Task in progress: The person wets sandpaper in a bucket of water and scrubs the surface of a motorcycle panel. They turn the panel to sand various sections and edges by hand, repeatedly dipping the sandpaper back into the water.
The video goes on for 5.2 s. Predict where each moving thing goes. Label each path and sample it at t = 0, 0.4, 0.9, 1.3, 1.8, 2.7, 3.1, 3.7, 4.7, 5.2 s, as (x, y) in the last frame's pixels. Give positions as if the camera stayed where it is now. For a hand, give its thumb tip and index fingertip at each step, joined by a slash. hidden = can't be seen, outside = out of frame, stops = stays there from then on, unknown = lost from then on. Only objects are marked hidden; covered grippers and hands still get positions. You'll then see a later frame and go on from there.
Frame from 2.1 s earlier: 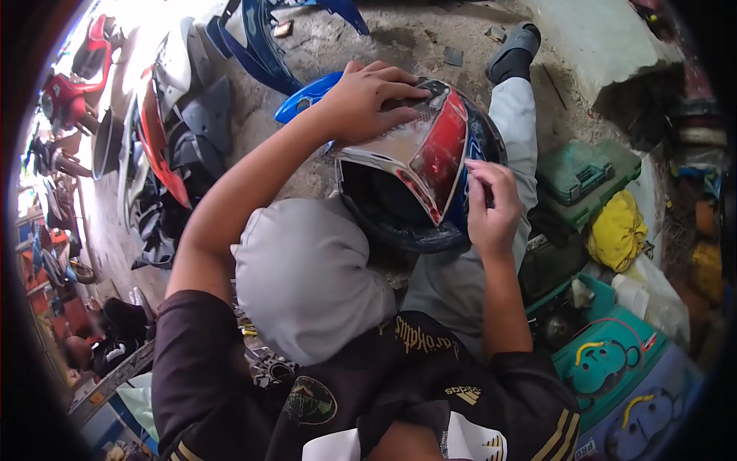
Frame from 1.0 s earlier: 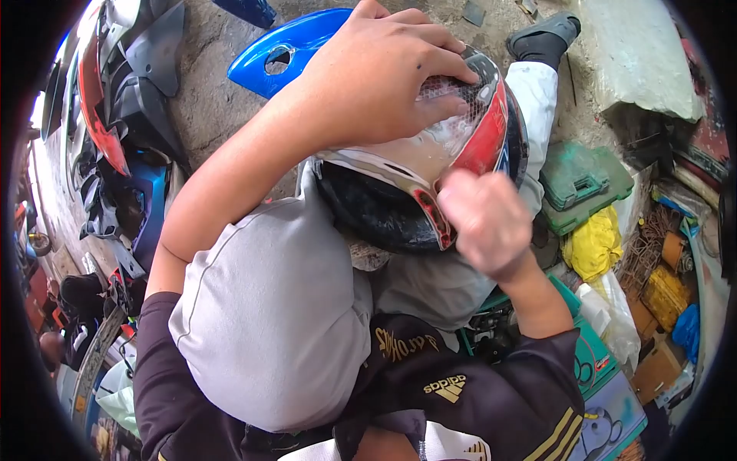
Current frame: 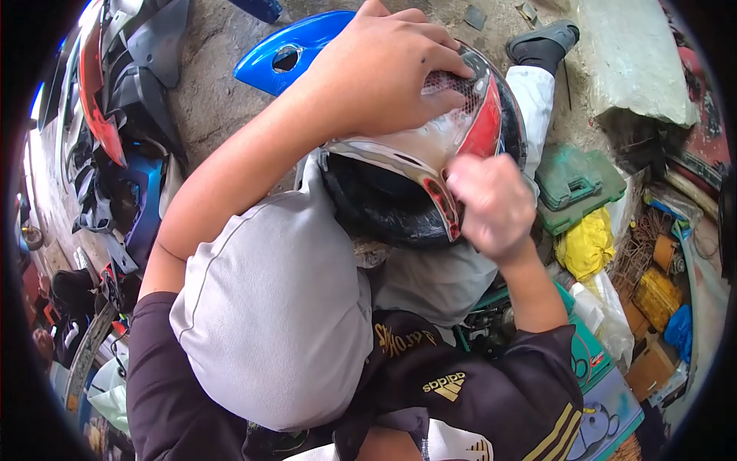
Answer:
blue, red and silver motorcycle panel: (423, 143) (419, 146) (417, 147) (415, 148) (418, 160) (412, 169) (416, 176) (409, 204) (393, 202) (400, 202)
small piece of sandpaper: hidden (460, 159) (455, 158) hidden hidden (492, 140) (571, 155) (503, 144) (513, 122) (516, 141)
left hand: (447, 92)/(462, 68) (443, 100)/(461, 73) (439, 102)/(457, 75) (435, 100)/(457, 79) (424, 116)/(455, 89) (416, 135)/(452, 109) (412, 151)/(480, 114) (412, 188)/(461, 137) (399, 183)/(447, 143) (396, 179)/(449, 146)
right hand: (462, 191)/(452, 176) (462, 185)/(455, 167) (468, 172)/(458, 154) (441, 210)/(431, 191) (475, 165)/(468, 143) (485, 156)/(488, 143) (570, 168)/(573, 152) (502, 167)/(506, 150) (518, 144)/(519, 117) (513, 160)/(515, 143)

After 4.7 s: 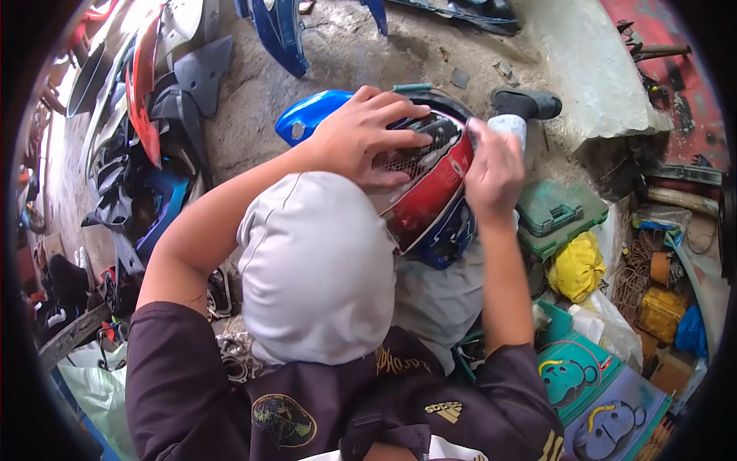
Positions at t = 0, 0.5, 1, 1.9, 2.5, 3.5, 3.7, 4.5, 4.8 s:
blue, red and silver motorcycle panel: (394, 187) (398, 187) (400, 176) (405, 163) (398, 165) (398, 165) (398, 166) (409, 156) (412, 151)
small piece of sandpaper: (471, 126) (472, 132) (434, 164) (408, 180) (399, 201) (440, 165) (440, 162) (440, 163) (429, 176)
left hand: (398, 175)/(428, 141) (396, 172)/(429, 142) (413, 159)/(440, 132) (421, 148)/(447, 122) (422, 146)/(447, 120) (423, 143)/(447, 121) (424, 143)/(447, 121) (440, 129)/(453, 108) (444, 129)/(453, 108)
right hand: (478, 142)/(473, 120) (474, 149)/(470, 131) (445, 178)/(434, 162) (426, 197)/(410, 176) (405, 217)/(395, 203) (441, 186)/(435, 168) (448, 181)/(443, 162) (449, 184)/(439, 163) (441, 193)/(430, 173)

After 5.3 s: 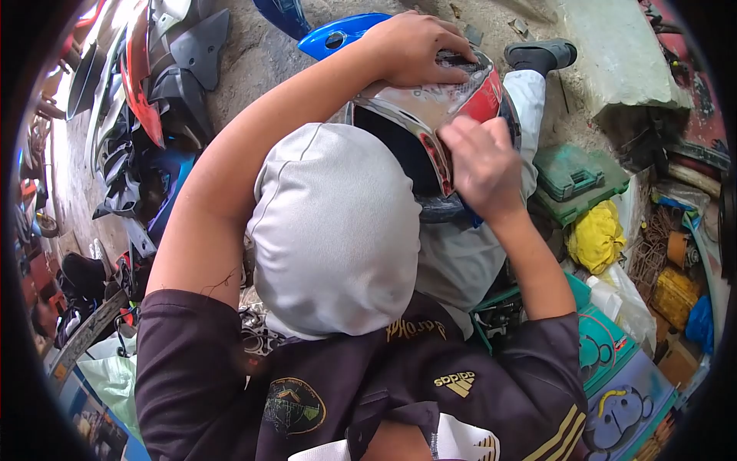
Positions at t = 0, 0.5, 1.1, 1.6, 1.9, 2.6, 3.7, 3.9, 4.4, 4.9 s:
small piece of sandpaper: (447, 127) (452, 120) (457, 119) (455, 117) (456, 115) (450, 123) (455, 122) (450, 127) (459, 119) (467, 106)
right hand: (455, 147)/(444, 129) (464, 137)/(455, 121) (461, 145)/(449, 126) (449, 148)/(441, 130) (466, 136)/(456, 116) (447, 156)/(435, 139) (468, 143)/(456, 126) (455, 152)/(445, 133) (467, 139)/(455, 122) (473, 125)/(465, 108)

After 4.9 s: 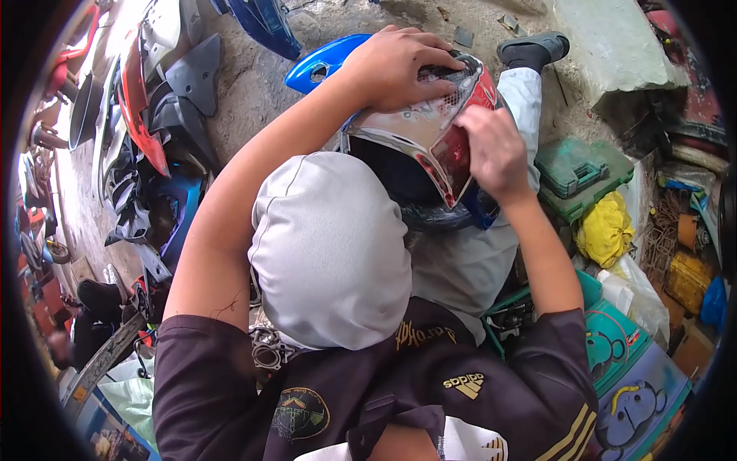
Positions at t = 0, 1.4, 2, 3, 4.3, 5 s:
small piece of sandpaper: (458, 119) (461, 121) (448, 136) (425, 158) (492, 106) (460, 150)
right hand: (466, 137)/(457, 121) (467, 139)/(462, 123) (455, 152)/(448, 135) (448, 157)/(442, 146) (493, 124)/(490, 109) (462, 171)/(456, 155)

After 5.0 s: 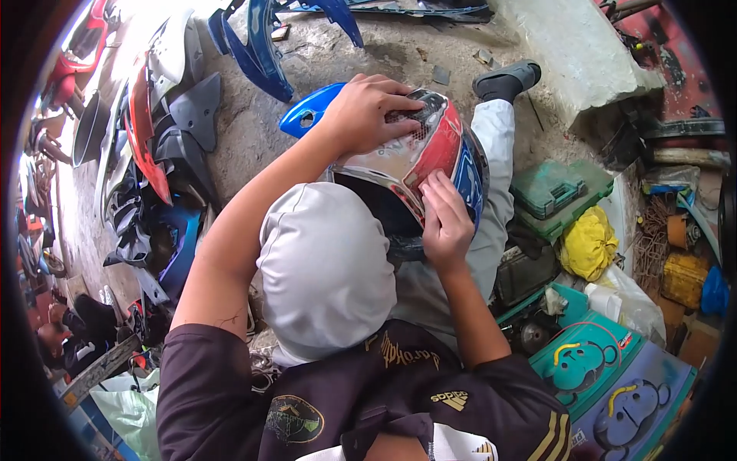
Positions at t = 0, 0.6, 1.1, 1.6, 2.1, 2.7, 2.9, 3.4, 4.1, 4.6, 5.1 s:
small piece of sandpaper: (427, 180) (430, 173) (432, 174) (445, 116) (440, 98) (440, 97) (435, 155) (439, 126) (440, 111) (427, 125) (426, 137)
left hand: (413, 126)/(418, 105) (414, 124)/(422, 105) (408, 123)/(421, 107) (409, 125)/(418, 107) (399, 123)/(418, 108) (392, 133)/(416, 116) (394, 131)/(416, 114) (395, 128)/(414, 112) (397, 126)/(415, 110) (394, 126)/(414, 109) (392, 121)/(411, 104)
right hand: (430, 199)/(424, 184) (436, 184)/(429, 172) (439, 191)/(429, 176) (446, 135)/(442, 123) (448, 112)/(442, 103) (445, 98)/(439, 91) (441, 171)/(434, 156) (446, 144)/(437, 130) (447, 121)/(441, 110) (437, 135)/(428, 124) (437, 152)/(426, 140)

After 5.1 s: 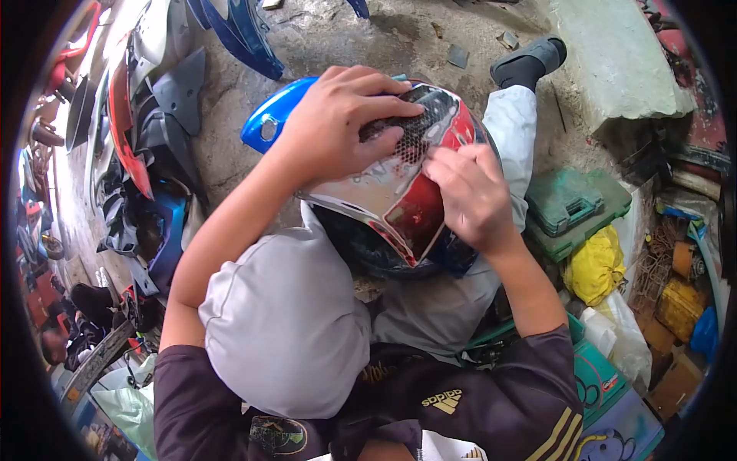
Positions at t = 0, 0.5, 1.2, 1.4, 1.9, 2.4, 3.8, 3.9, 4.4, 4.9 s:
small piece of sandpaper: (431, 158) (439, 142) (434, 159) (402, 200) (415, 189) (407, 213) (457, 135) (414, 200) (406, 217) (451, 117)
left hand: (387, 132)/(414, 110) (397, 127)/(420, 107) (398, 125)/(418, 106) (396, 124)/(417, 104) (406, 125)/(422, 105) (400, 149)/(407, 119) (394, 150)/(408, 116) (390, 153)/(406, 116) (380, 172)/(414, 127) (374, 190)/(409, 137)
right hand: (443, 179)/(430, 165) (449, 164)/(439, 150) (449, 173)/(435, 160) (425, 207)/(406, 198) (426, 206)/(417, 192) (419, 229)/(407, 220) (466, 148)/(457, 137) (432, 212)/(421, 206) (428, 226)/(417, 218) (464, 133)/(454, 120)

